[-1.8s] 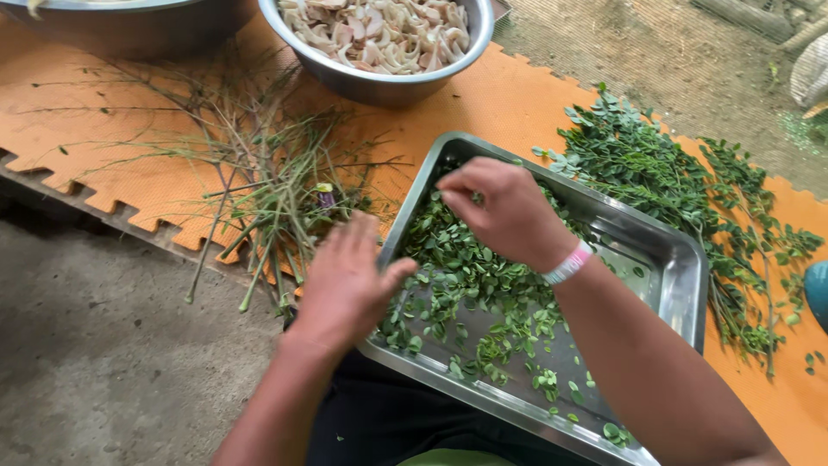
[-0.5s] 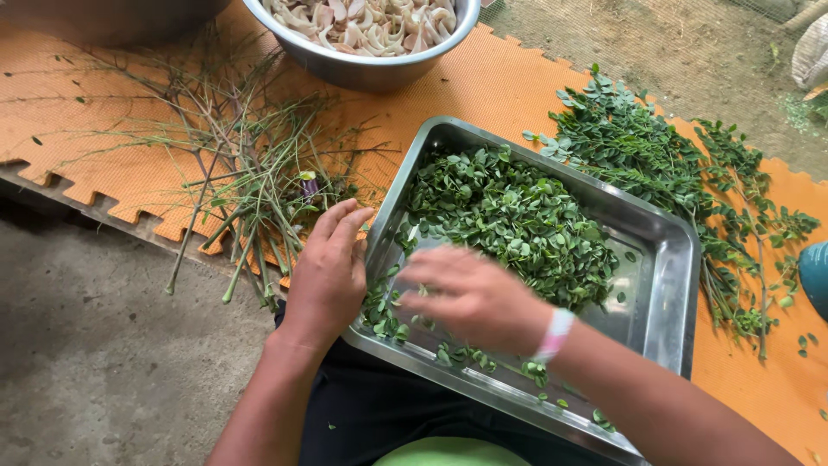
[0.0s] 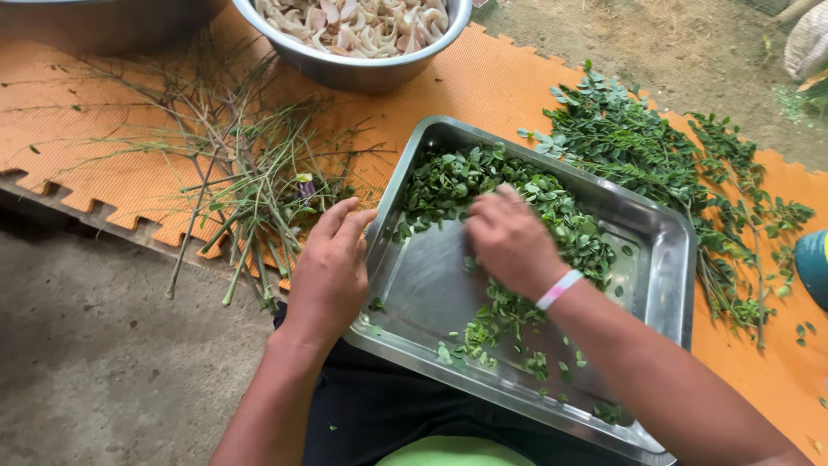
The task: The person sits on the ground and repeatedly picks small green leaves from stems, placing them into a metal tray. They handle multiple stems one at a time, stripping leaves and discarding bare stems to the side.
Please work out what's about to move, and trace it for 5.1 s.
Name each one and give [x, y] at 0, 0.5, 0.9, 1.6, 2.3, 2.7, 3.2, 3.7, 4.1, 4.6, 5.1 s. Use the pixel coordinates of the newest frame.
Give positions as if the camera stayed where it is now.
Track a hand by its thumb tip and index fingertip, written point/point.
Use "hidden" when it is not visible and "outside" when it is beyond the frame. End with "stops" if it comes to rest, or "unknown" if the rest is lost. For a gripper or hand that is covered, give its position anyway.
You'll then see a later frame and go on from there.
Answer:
heap of loose green leaves: [511, 220] [528, 222] [534, 211] stops
left hand: [362, 242]/[371, 212] [424, 233]/[424, 204] [471, 240]/[464, 199] [517, 263]/[518, 192] [508, 259]/[506, 185] [498, 258]/[507, 198] [461, 278]/[463, 259] [485, 278]/[486, 259] [529, 278]/[531, 252] [548, 278]/[546, 269] [548, 275]/[544, 270]
right hand: [475, 235]/[472, 227] [453, 193]/[459, 186] [491, 231]/[491, 222] [526, 271]/[521, 256] [553, 256]/[552, 238] [540, 240]/[541, 239] [452, 180]/[445, 153] [551, 280]/[557, 269] [562, 289]/[564, 283] stops

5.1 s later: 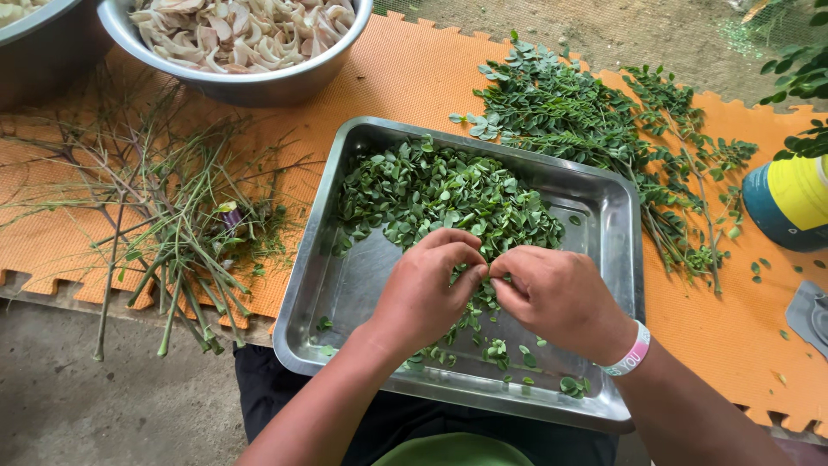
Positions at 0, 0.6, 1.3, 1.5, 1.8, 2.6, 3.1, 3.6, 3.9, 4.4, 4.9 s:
heap of loose green leaves: [453, 203] [453, 203] [453, 203] [452, 224] [457, 212] [461, 209] [461, 209] [463, 212] [474, 216] [446, 213] [443, 218]
left hand: [482, 270]/[480, 265] [471, 262]/[465, 263] [406, 259]/[401, 260] [406, 266]/[401, 265] [418, 269]/[411, 268] [426, 274]/[419, 268] [434, 277]/[425, 272] [391, 270]/[380, 264] [384, 281]/[371, 275] [333, 269]/[325, 267] [300, 272]/[291, 267]
right hand: [495, 283]/[499, 276] [502, 282]/[506, 277] [436, 407]/[391, 360] [458, 323]/[434, 276] [549, 245]/[508, 223] [576, 238]/[549, 219] [531, 233]/[532, 222] [470, 263]/[457, 231] [421, 260]/[408, 246] [448, 221]/[450, 212] [430, 146]/[430, 146]

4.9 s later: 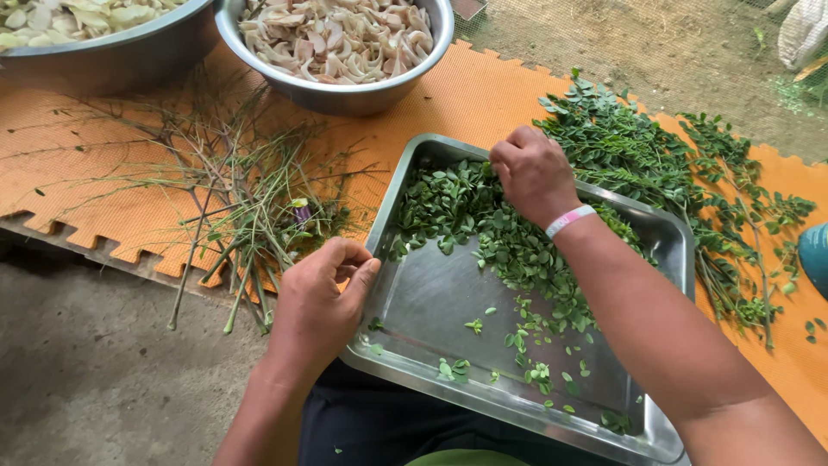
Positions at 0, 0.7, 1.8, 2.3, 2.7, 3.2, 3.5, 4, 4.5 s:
left hand: [375, 266]/[366, 261] [464, 247]/[452, 207] [460, 255]/[439, 210] [434, 308]/[431, 291] [436, 308]/[429, 298] [426, 272]/[407, 239] [453, 261]/[444, 243] [411, 257]/[403, 239] [370, 257]/[353, 215]
right hand: [495, 164]/[496, 164] [481, 257]/[480, 254] [485, 243]/[488, 243] [399, 191]/[392, 176] [405, 207]/[411, 199] [432, 222]/[432, 229] [453, 251]/[453, 259] [506, 222]/[514, 219] [423, 212]/[420, 188]

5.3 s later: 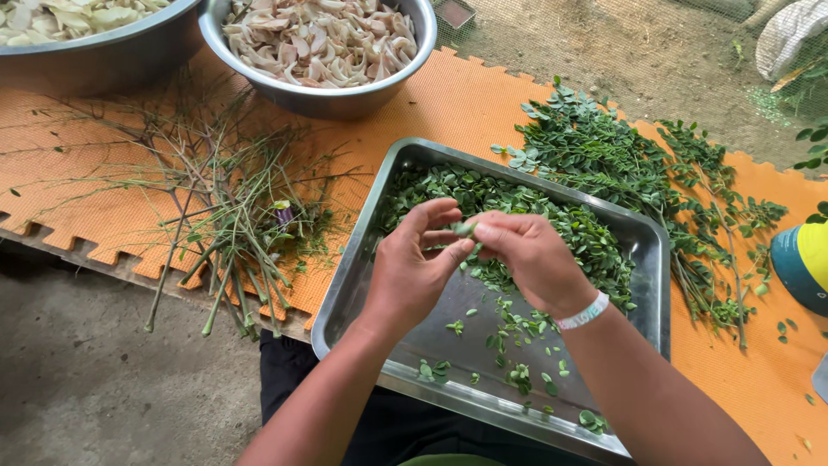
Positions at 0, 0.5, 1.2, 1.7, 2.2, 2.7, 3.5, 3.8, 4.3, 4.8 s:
leafy moringa stem: hidden hidden hidden hidden hidden [646, 179] [726, 163] [572, 199] [453, 205] [453, 201]
left hand: [469, 242]/[453, 205] [489, 258]/[480, 243] [479, 258]/[477, 252] [475, 259]/[474, 254] [477, 260]/[477, 248] [528, 273]/[519, 273] [545, 295]/[546, 278] [534, 286]/[527, 293] [461, 290]/[452, 299] [457, 289]/[456, 292]
right hand: [483, 231]/[465, 236] [495, 252]/[474, 243] [507, 245]/[493, 249] [501, 248]/[487, 246] [501, 249]/[493, 252] [593, 254]/[596, 251] [682, 249]/[681, 246] [525, 308]/[519, 288] [502, 288]/[494, 292] [498, 297]/[482, 290]

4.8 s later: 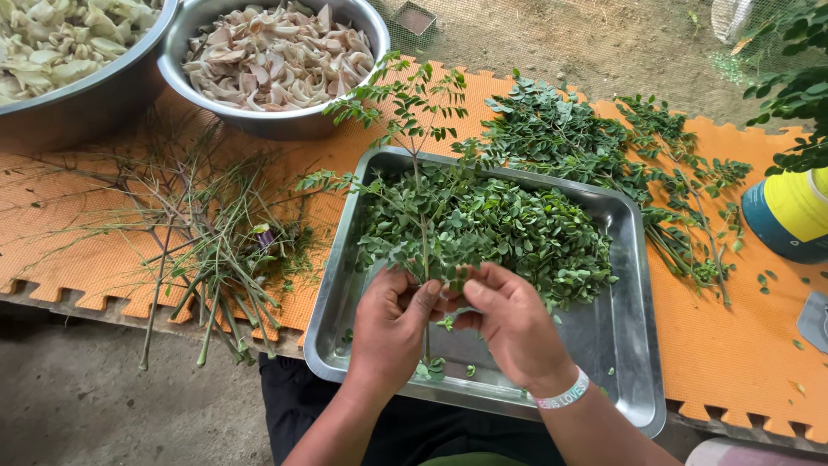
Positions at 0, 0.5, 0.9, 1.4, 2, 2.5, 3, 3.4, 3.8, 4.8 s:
leafy moringa stem: [419, 201] [419, 200] [419, 201] [417, 201] [421, 202] [448, 199] [447, 203] [477, 206] [502, 215] [488, 210]
left hand: [437, 285]/[437, 288] [434, 283]/[431, 290] [434, 285]/[431, 297] [432, 283]/[428, 295] [434, 282]/[427, 297] [439, 290]/[435, 299] [441, 294]/[432, 302] [445, 296]/[431, 304] [447, 301]/[438, 299] [439, 297]/[426, 299]
right hand: [477, 287]/[461, 283] [468, 288]/[459, 288] [473, 291]/[460, 281] [472, 287]/[459, 284] [475, 276]/[465, 267] [464, 282]/[462, 276] [490, 265]/[491, 245] [466, 285]/[454, 270] [456, 293]/[453, 296] [454, 300]/[444, 273]

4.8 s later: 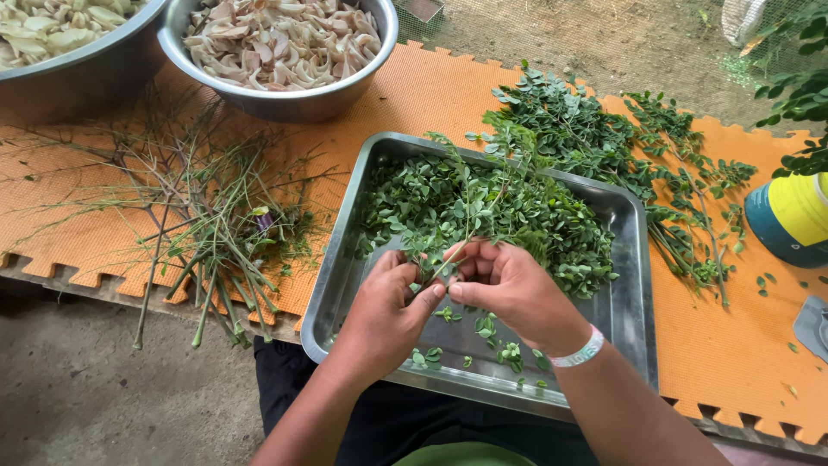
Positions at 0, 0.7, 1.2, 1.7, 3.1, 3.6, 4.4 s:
leafy moringa stem: [495, 201] [460, 194] [455, 195] [451, 196] [427, 186] stops
left hand: [442, 288]/[428, 289] [441, 279]/[427, 282] [438, 287]/[424, 286] [438, 286]/[424, 285] [432, 273]/[419, 276] [429, 278]/[417, 278] [436, 284]/[410, 277]
right hand: [456, 291]/[447, 264] [460, 285]/[451, 280] [464, 282]/[449, 276] [465, 282]/[452, 279] [449, 306]/[447, 306] [461, 306]/[443, 283] [463, 274]/[457, 278]

